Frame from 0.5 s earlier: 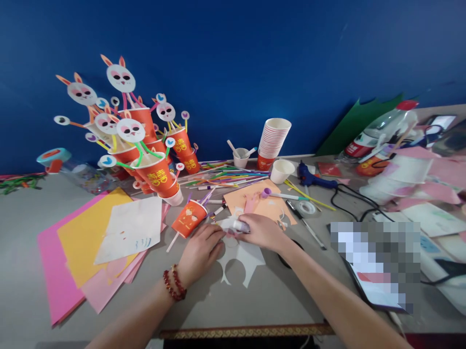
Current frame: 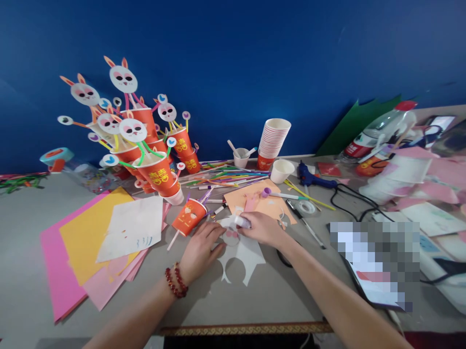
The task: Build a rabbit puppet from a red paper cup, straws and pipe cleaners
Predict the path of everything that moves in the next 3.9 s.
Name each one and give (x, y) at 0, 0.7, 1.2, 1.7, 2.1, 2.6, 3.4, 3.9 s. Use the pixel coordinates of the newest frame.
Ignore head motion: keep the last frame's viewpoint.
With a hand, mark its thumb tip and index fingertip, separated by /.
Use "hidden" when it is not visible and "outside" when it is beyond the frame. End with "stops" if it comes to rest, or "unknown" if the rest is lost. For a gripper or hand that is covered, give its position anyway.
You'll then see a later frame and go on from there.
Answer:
white glue stick: (242, 222) (241, 223) (245, 215) (248, 211) (270, 204) (314, 191) (290, 195) (266, 208)
purple glue stick cap: (267, 191) (267, 191) (267, 191) (267, 191) (267, 191) (267, 191) (266, 188) (257, 204)
left hand: (223, 242)/(228, 231) (226, 243)/(231, 236) (227, 244)/(231, 233) (231, 246)/(231, 235) (213, 210)/(219, 208) (232, 190)/(236, 193) (269, 193)/(270, 189) (263, 213)/(268, 201)
right hand: (240, 228)/(241, 227) (239, 230)/(241, 227) (242, 221)/(242, 221) (239, 217)/(240, 213) (261, 211)/(261, 207) (299, 189)/(298, 183) (280, 197)/(279, 194) (267, 216)/(263, 211)

